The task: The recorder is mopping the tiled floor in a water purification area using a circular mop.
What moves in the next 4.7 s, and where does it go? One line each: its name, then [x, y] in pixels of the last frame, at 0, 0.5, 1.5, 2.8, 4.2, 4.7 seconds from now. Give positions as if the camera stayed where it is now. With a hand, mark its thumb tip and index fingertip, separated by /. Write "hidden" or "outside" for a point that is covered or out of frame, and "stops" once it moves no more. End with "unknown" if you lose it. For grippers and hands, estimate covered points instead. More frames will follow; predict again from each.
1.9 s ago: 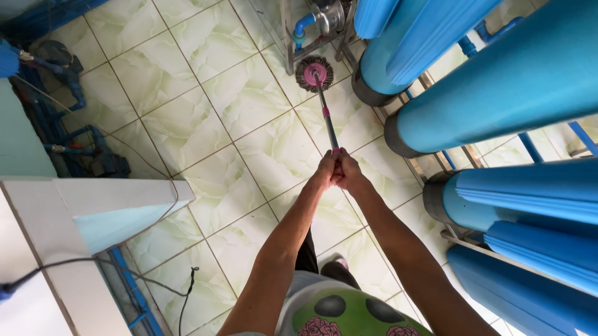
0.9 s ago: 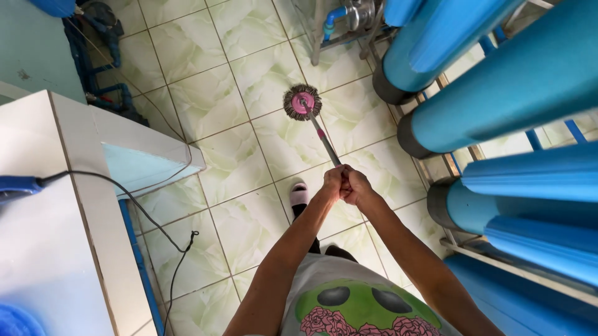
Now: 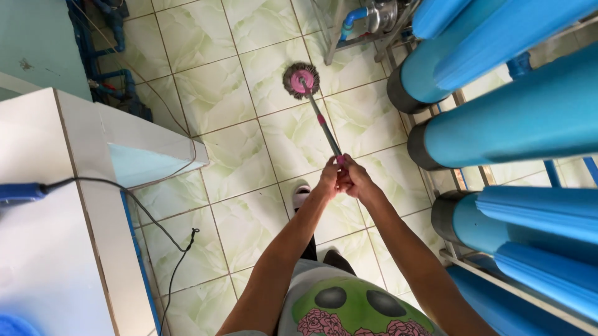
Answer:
pink circular spin mop: [303, 82] [301, 159] [262, 61] [229, 144] [174, 17] outside
left hand: [338, 163]/[336, 155] [357, 202]/[360, 212] [299, 113]/[301, 117] [283, 162]/[287, 167] [239, 74]/[246, 80] [198, 26]/[209, 31]
right hand: [344, 160]/[340, 154] [360, 210]/[359, 207] [298, 117]/[297, 114] [280, 170]/[281, 173] [232, 69]/[225, 70] [180, 8]/[183, 22]

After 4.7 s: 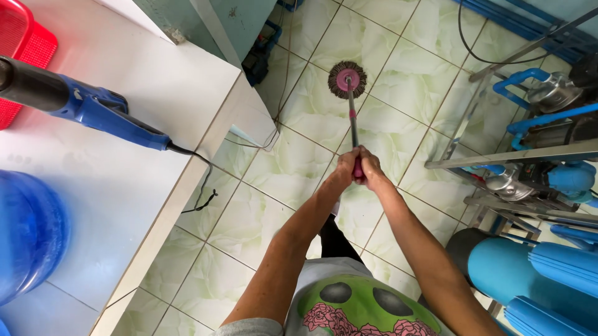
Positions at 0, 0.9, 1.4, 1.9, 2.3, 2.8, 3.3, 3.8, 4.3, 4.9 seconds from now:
pink circular spin mop: [348, 81] [311, 153] [302, 95] [295, 83] [295, 132] [283, 77] [279, 73] [282, 74] [280, 74] [292, 72]
left hand: [358, 148]/[362, 158] [317, 226]/[322, 224] [313, 162]/[318, 163] [314, 156]/[320, 157] [329, 203]/[328, 197] [315, 159]/[314, 156] [330, 159]/[329, 155] [332, 161]/[329, 158] [330, 162]/[327, 160] [331, 156]/[328, 154]
right hand: [362, 146]/[354, 155] [318, 227]/[316, 235] [312, 161]/[312, 165] [317, 155]/[316, 160] [327, 203]/[325, 207] [315, 154]/[315, 152] [327, 153]/[328, 147] [330, 155]/[332, 149] [329, 158]/[328, 153] [334, 154]/[331, 151]

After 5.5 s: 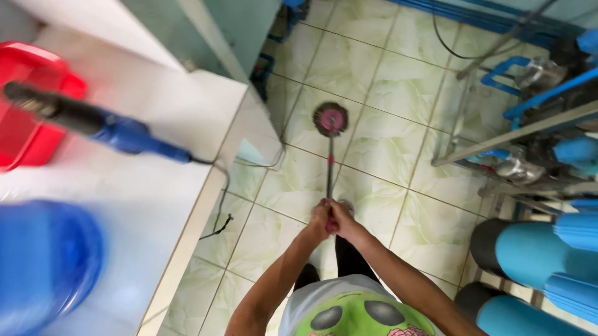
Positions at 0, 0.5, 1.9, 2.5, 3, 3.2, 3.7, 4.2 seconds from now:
pink circular spin mop: [331, 120] [320, 179] [345, 295] outside outside outside outside outside
left hand: [330, 199]/[334, 203] [334, 221]/[334, 229] outside outside outside outside outside outside
right hand: [331, 198]/[333, 208] [327, 220]/[337, 233] outside outside outside outside outside outside

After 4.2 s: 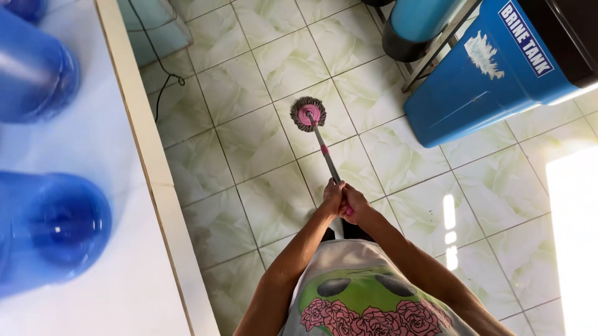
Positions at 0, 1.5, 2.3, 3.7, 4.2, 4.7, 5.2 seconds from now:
pink circular spin mop: [309, 115] [308, 135] [269, 92] [236, 12] [245, 46] [252, 52] [236, 13]
left hand: [342, 181]/[341, 181] [344, 161]/[348, 163] [259, 151]/[263, 152] [279, 64]/[277, 66] [295, 101]/[294, 101] [296, 94]/[295, 96] [278, 64]/[274, 67]
right hand: [342, 187]/[337, 183] [344, 169]/[341, 172] [304, 138]/[305, 140] [281, 69]/[277, 72] [296, 105]/[291, 105] [293, 101]/[288, 105] [279, 71]/[274, 68]

